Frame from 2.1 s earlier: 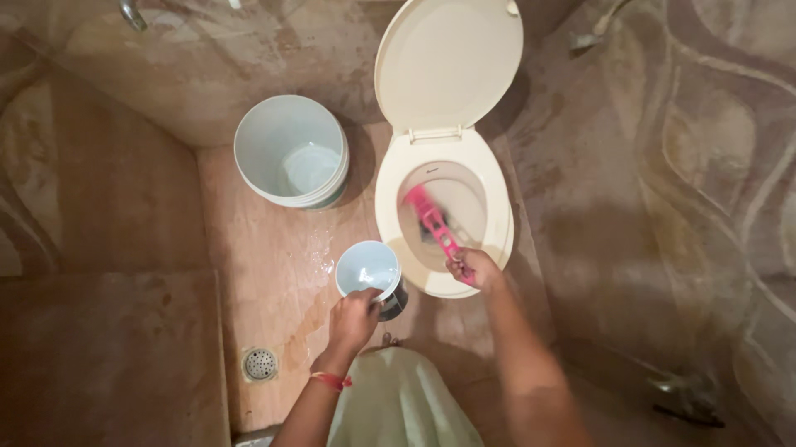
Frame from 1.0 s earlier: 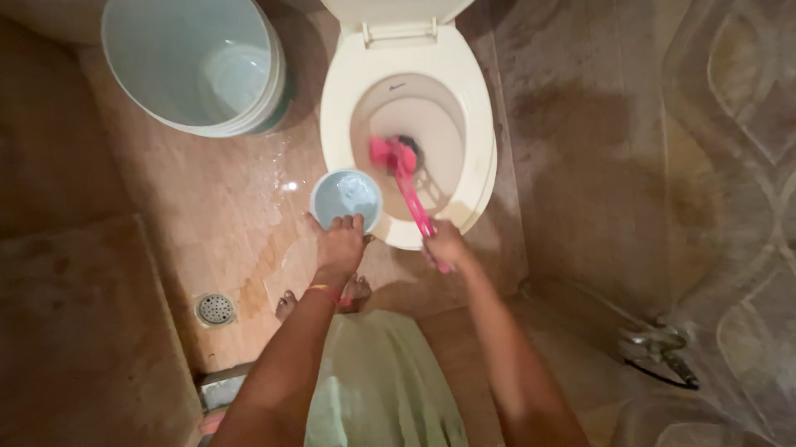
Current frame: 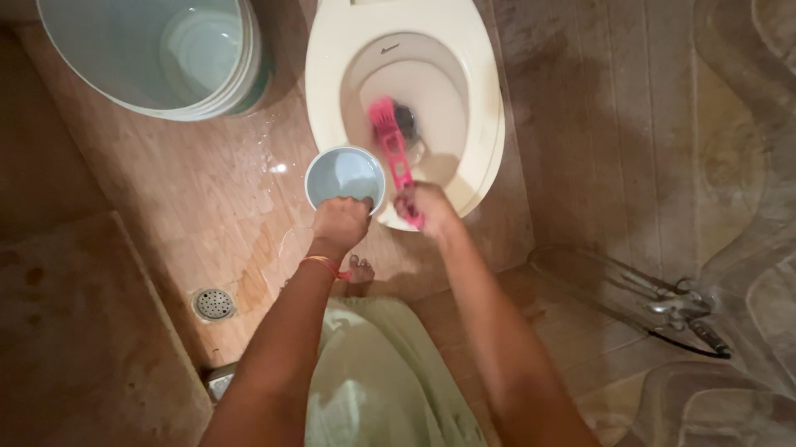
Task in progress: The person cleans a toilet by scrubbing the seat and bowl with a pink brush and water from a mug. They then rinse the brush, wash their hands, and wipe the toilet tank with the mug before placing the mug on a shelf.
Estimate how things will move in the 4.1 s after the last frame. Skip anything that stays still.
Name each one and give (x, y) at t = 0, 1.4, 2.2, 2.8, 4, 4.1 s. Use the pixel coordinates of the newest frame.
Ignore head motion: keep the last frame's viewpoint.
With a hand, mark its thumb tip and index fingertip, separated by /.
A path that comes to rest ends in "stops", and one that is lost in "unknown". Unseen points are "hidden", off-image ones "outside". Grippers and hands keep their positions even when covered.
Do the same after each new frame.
pink toilet brush: (397, 159) (468, 206) (483, 217) (472, 219) (466, 218) (465, 220)
dark printed mug with white rim: (346, 183) (356, 207) (436, 156) (412, 236) (368, 217) (368, 194)
left hand: (364, 213)/(364, 213) (362, 226)/(368, 215) (447, 181)/(438, 174) (433, 211)/(421, 199) (387, 206)/(379, 195) (388, 190)/(380, 180)
right hand: (399, 192)/(396, 194) (476, 284)/(477, 265) (480, 284)/(486, 261) (476, 284)/(482, 264) stops

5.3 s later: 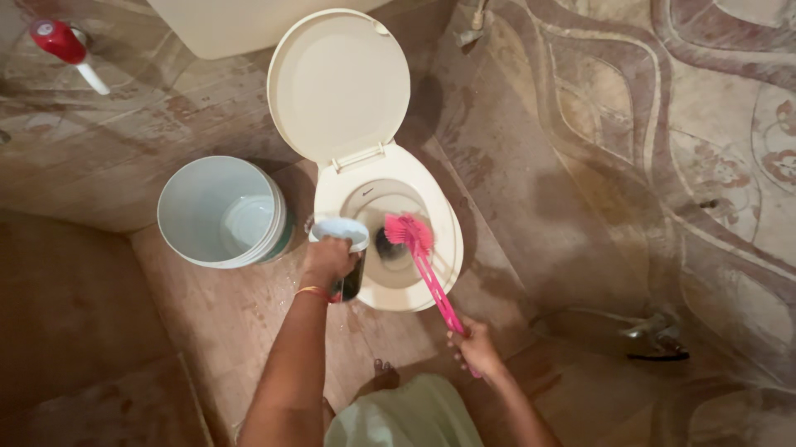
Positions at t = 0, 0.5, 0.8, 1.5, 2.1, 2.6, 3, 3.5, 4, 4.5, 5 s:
pink toilet brush: (430, 281) (434, 280) (433, 286) (413, 242) (427, 274) (435, 273) (428, 238) (375, 193) (449, 211) (450, 222) (463, 214)
dark printed mug with white rim: (340, 258) (331, 311) (362, 269) (422, 294) (417, 148) (372, 221) (260, 177) (262, 138) (332, 223) (348, 261) (345, 273)
cream toilet lid: (338, 86) (338, 86) (338, 86) (338, 86) (338, 86) (338, 86) (338, 86) (316, 24) (367, 163) (369, 177) (376, 182)
left hand: (359, 255)/(347, 251) (342, 284)/(333, 279) (380, 248)/(367, 243) (437, 258)/(423, 255) (399, 104)/(384, 108) (359, 210)/(347, 210) (269, 169)/(267, 135) (255, 97)/(222, 38) (327, 215)/(312, 185) (345, 251)/(326, 220) (354, 268)/(346, 243)
right hand: (450, 333)/(449, 318) (451, 333)/(450, 315) (451, 335)/(451, 315) (451, 333)/(449, 321) (452, 326)/(447, 302) (453, 313)/(451, 302) (450, 296)/(454, 273) (423, 261)/(418, 238) (456, 278)/(462, 259) (460, 302)/(468, 279) (475, 293)/(479, 268)

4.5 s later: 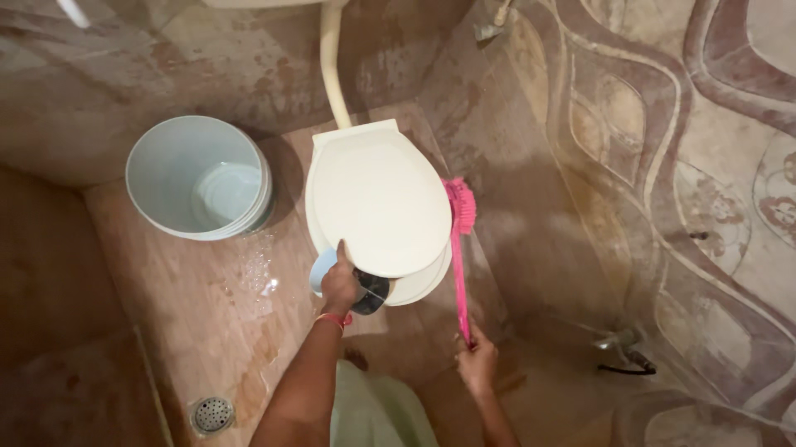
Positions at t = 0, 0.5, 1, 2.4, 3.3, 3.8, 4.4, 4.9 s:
pink toilet brush: (459, 258) (474, 252) (435, 253) (477, 132) (415, 56) stops
dark printed mug with white rim: (353, 283) (348, 295) (354, 284) (440, 139) (439, 102) (445, 104) (379, 168) (267, 276)
left hand: (351, 273)/(337, 240) (358, 291)/(354, 265) (360, 293)/(359, 278) (442, 157)/(439, 150) (447, 124)/(448, 117) (452, 126)/(451, 119) (385, 196)/(384, 184) (283, 297)/(279, 286)
right hand: (459, 338)/(469, 316) (477, 332)/(483, 307) (468, 321)/(463, 300) (500, 156)/(494, 149) (451, 65)/(455, 69) (455, 115)/(454, 111) (409, 186)/(398, 161) (310, 285)/(285, 268)

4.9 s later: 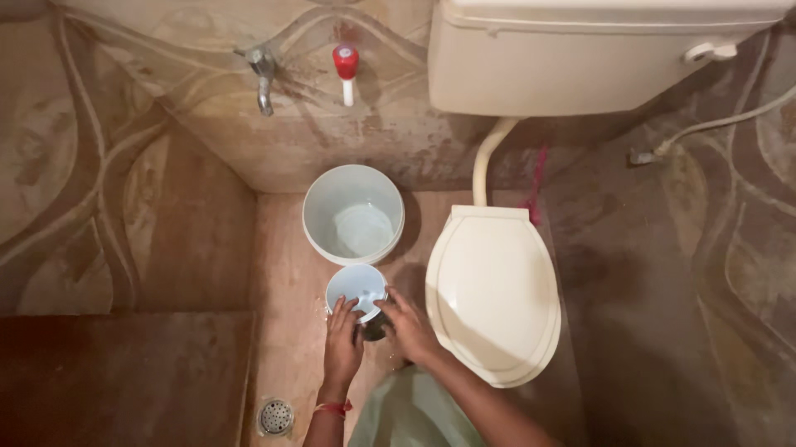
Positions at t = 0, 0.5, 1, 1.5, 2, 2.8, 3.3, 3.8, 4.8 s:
dark printed mug with white rim: (359, 300) (367, 236) (391, 184) (381, 179) (401, 181) (418, 227) (449, 348) (416, 307) (435, 326)
pale plastic bucket: (353, 215) (353, 215) (353, 215) (396, 194) (396, 182) (385, 180) stops
left hand: (360, 324)/(363, 314) (357, 259)/(362, 255) (367, 215)/(358, 200) (357, 200)/(367, 196) (359, 196)/(364, 186) (399, 251)/(402, 243) (463, 356)/(463, 346) (415, 326)/(409, 313) (439, 342)/(434, 326)
right hand: (387, 328)/(377, 302) (376, 263)/(376, 253) (401, 201)/(405, 200) (402, 187)/(397, 189) (402, 183)/(407, 184) (417, 260)/(419, 248) (513, 312)/(493, 308) (550, 332)/(538, 322) (535, 333)/(524, 325)

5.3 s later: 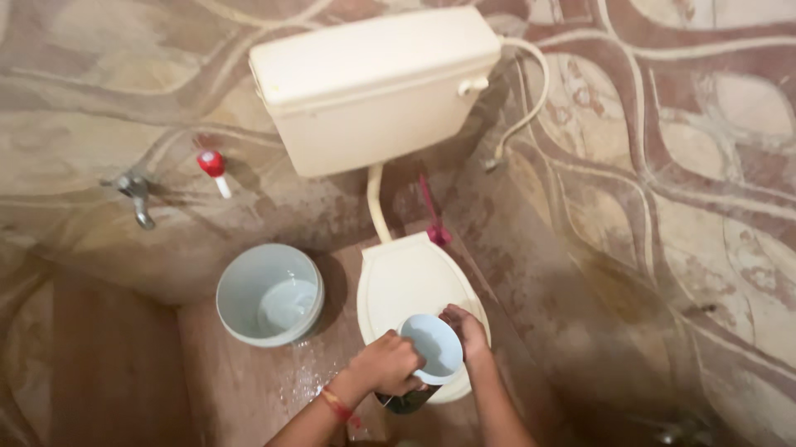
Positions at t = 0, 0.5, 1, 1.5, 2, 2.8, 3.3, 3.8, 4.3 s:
dark printed mug with white rim: (420, 361) (364, 193) (242, 180) (330, 114) (417, 164) (479, 197) (507, 174) (449, 256) (387, 192)
left hand: (422, 390)/(410, 373) (379, 151)/(388, 131) (251, 176)/(243, 160) (338, 50)/(327, 51) (417, 149)/(426, 129) (448, 105)/(468, 71) (410, 123)/(432, 90) (351, 149)/(371, 122) (340, 134)/(364, 107)
right hand: (448, 299)/(441, 303) (400, 123)/(383, 123) (335, 90)/(339, 79) (394, 65)/(375, 66) (451, 169)/(447, 152) (500, 199)/(496, 184) (510, 158)/(516, 145) (445, 223)/(442, 215) (408, 196)/(401, 183)

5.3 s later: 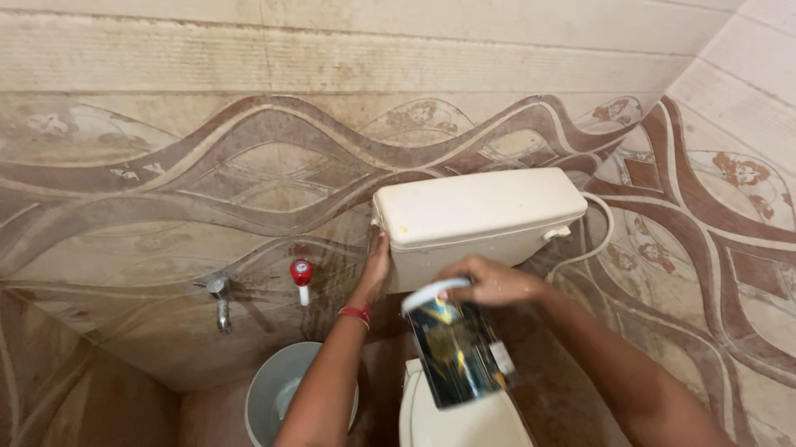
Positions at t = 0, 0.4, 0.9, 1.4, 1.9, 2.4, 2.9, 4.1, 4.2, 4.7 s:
dark printed mug with white rim: (456, 344) (458, 326) (514, 306) (574, 336) (559, 325) (582, 272) (584, 346) (426, 366) (414, 397) outside
left hand: (382, 231)/(376, 225) (382, 240)/(376, 237) (456, 260)/(426, 230) (500, 255)/(514, 224) (501, 254)/(514, 223) (503, 252)/(515, 222) (498, 246)/(511, 216) (363, 300)/(353, 288) (359, 331)/(352, 311) outside
right hand: (440, 298)/(429, 290) (481, 326)/(473, 313) (537, 266)/(530, 258) (580, 283)/(573, 276) (588, 314)/(584, 300) (620, 248)/(613, 242) (602, 300)/(597, 295) (445, 315)/(434, 312) (426, 351)/(417, 347) outside

